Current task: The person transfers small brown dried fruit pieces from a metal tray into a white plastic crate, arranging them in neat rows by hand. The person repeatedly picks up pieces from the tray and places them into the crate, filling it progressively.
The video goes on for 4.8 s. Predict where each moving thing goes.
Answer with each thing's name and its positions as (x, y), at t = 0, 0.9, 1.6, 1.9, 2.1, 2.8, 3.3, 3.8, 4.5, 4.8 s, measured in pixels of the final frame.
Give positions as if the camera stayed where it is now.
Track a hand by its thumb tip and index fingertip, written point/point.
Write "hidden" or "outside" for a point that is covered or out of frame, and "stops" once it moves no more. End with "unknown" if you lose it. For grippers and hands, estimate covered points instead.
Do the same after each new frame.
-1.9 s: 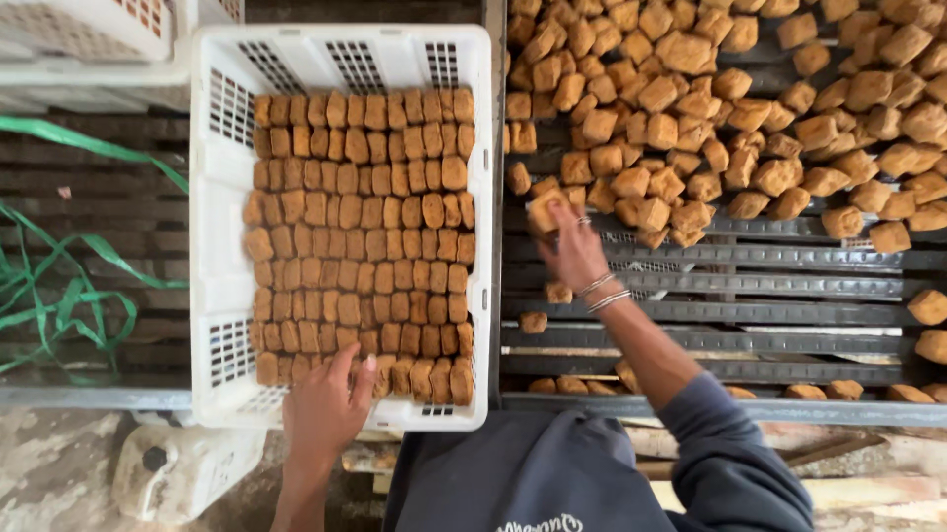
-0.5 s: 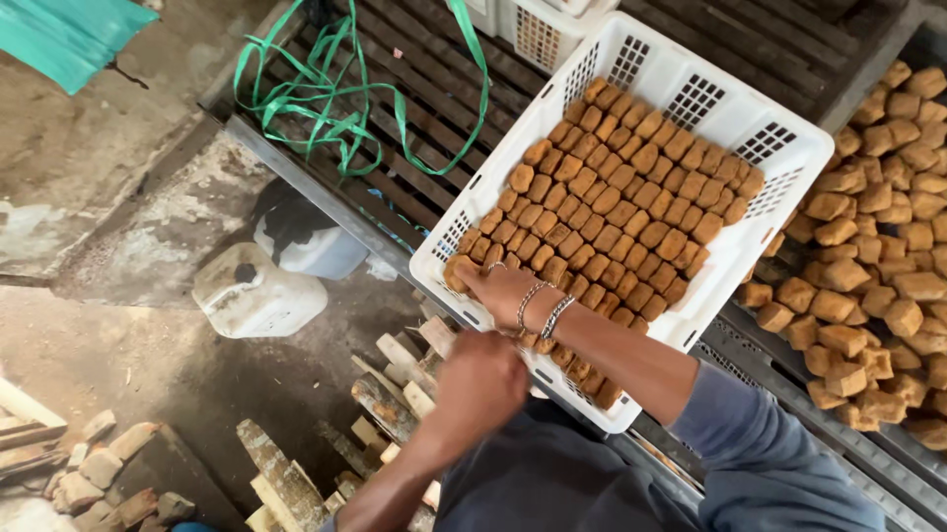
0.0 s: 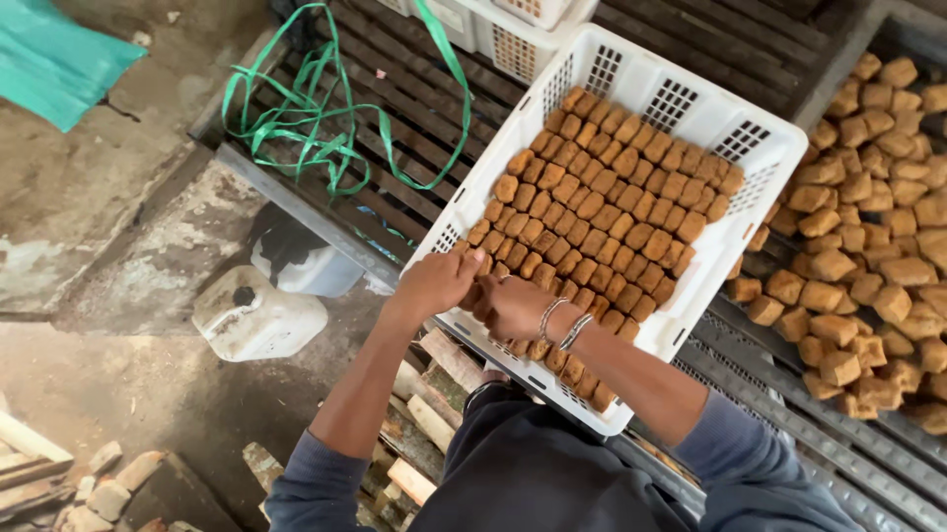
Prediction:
handful of brown fried cubes: (473, 293) hidden (429, 301) stops
handful of brown fried cubes: hidden (904, 400) (845, 396) (857, 377) (868, 368) (857, 369) (848, 370) (804, 338) (572, 297) (555, 334)
left hand: (477, 254)/(460, 266) (477, 293)/(466, 284) (475, 218)/(466, 207) (485, 221)/(476, 207) (481, 222)/(471, 210) (483, 224)/(471, 211) (486, 227)/(474, 212) (501, 226)/(489, 203) (568, 271)/(567, 258) (586, 319)/(559, 334)
right hand: (494, 334)/(491, 304) (884, 398)/(910, 393) (835, 394)/(875, 397) (860, 386)/(909, 376) (869, 375)/(924, 368) (839, 374)/(902, 365) (829, 365)/(911, 367) (776, 343)/(861, 343) (623, 362)/(598, 315) (589, 374)/(571, 331)

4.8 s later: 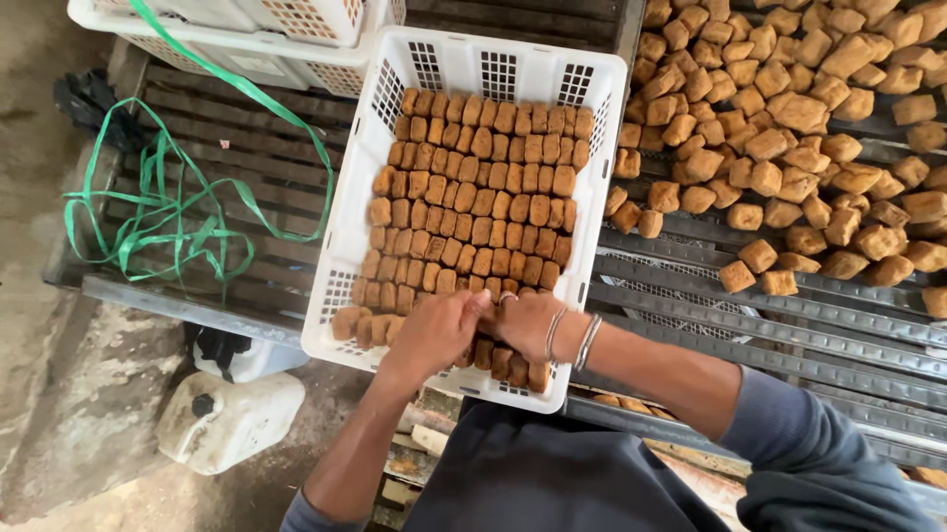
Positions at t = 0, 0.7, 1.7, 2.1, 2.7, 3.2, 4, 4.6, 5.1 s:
handful of brown fried cubes: (490, 310) (531, 328) stops
handful of brown fried cubes: hidden hidden (807, 271) (769, 261) (761, 259) (781, 239) (805, 179) (411, 251) (425, 282)
left hand: (484, 293)/(473, 314) (482, 340)/(459, 302) (470, 340)/(445, 311) (473, 335)/(448, 308) (483, 331)/(459, 301) (488, 327)/(466, 296) (485, 326)/(460, 304) (503, 352)/(478, 320) (402, 233)/(402, 253)
right hand: (519, 338)/(490, 305) (708, 261)/(712, 245) (818, 273)/(855, 257) (779, 266)/(808, 243) (753, 260)/(799, 244) (767, 220)/(838, 218) (765, 182)/(854, 165) (437, 287)/(404, 243) (438, 303)/(439, 292)

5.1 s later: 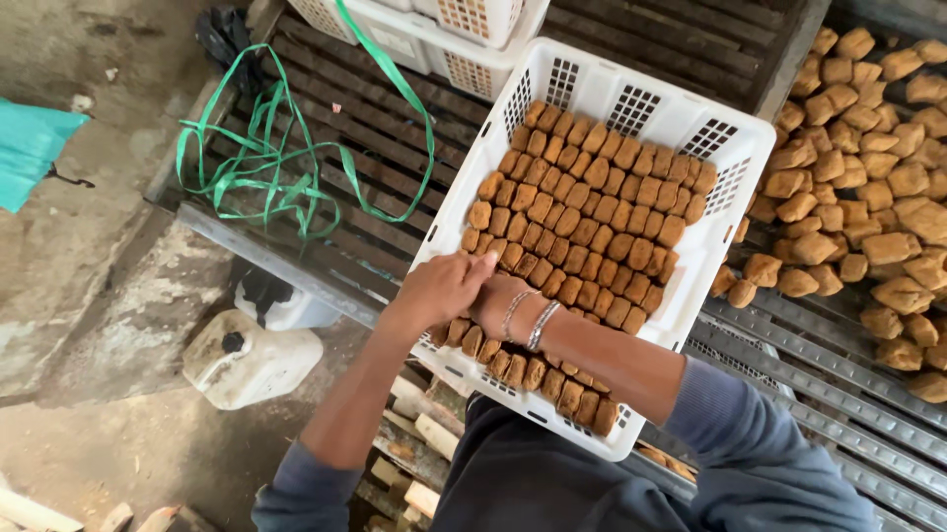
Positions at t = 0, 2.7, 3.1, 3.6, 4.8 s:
handful of brown fried cubes: (473, 300) (426, 310) stops
handful of brown fried cubes: hidden hidden (915, 452) (853, 423) (782, 396)
right hand: (493, 333)/(495, 320) outside (897, 456)/(929, 449) (819, 422)/(875, 427) (739, 407)/(799, 393)

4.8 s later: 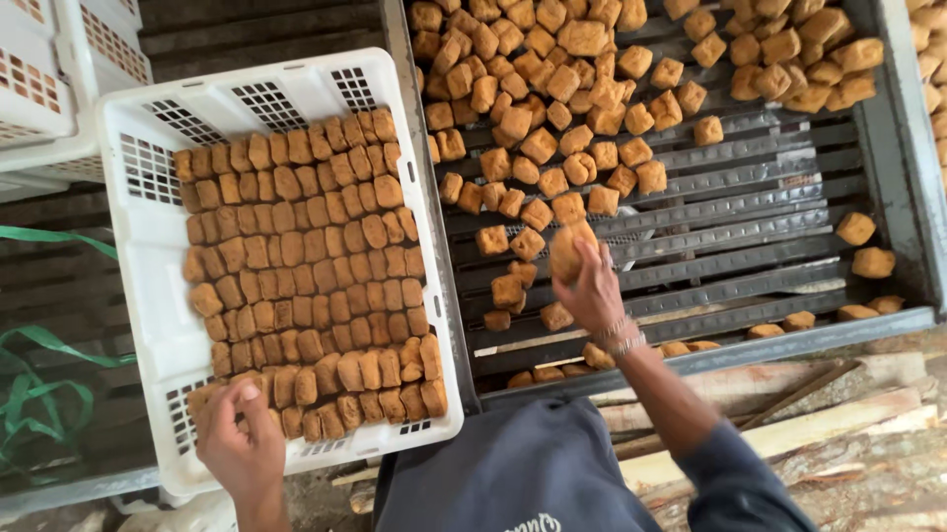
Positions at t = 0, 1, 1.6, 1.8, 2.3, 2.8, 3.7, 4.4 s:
handful of brown fried cubes: (571, 250) (337, 300) (345, 329) (359, 323) (386, 331) stops
handful of brown fried cubes: hidden hidden hidden hidden (508, 288) (539, 235) (517, 296) (537, 218)
left hand: (247, 387)/(249, 386) (244, 370)/(243, 352) (312, 342)/(311, 331) (322, 354)/(312, 332) (324, 353)/(308, 329) stops
right hand: (551, 280)/(575, 241) (398, 325)/(351, 303) (354, 339)/(361, 325) (351, 321)/(347, 308) (518, 294)/(511, 281) (534, 261)/(535, 232) (521, 320)/(518, 288) (523, 238)/(551, 203)

